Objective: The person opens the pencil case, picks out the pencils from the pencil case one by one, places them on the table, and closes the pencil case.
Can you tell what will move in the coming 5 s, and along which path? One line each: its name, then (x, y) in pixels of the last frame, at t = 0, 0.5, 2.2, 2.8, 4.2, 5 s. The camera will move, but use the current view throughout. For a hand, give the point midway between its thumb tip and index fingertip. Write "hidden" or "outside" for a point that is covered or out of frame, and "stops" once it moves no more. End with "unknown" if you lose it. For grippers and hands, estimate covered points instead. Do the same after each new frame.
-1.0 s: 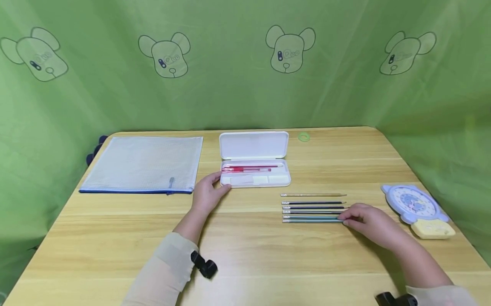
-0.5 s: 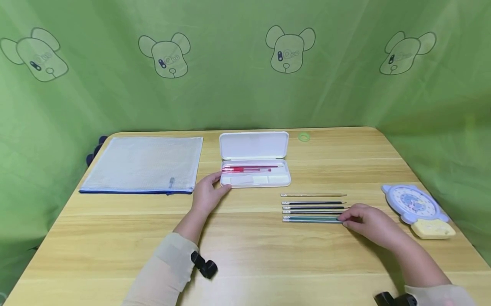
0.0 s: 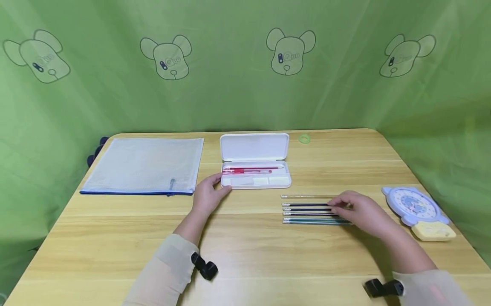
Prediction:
red pencil: (252, 168) (252, 168) (252, 167) (261, 161) (316, 223) (315, 227)
right hand: (341, 207) (307, 177) (282, 167) (297, 165) (354, 223) (352, 228)

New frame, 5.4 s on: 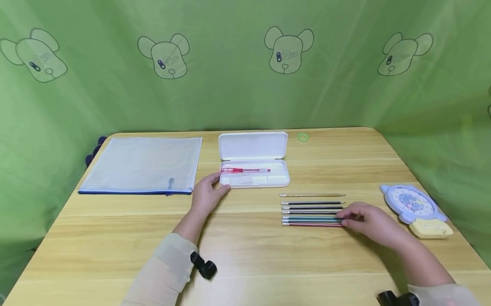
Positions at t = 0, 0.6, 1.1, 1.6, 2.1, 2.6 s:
right hand: (350, 218) (325, 177) (306, 149) (297, 140) (301, 150) (300, 166)

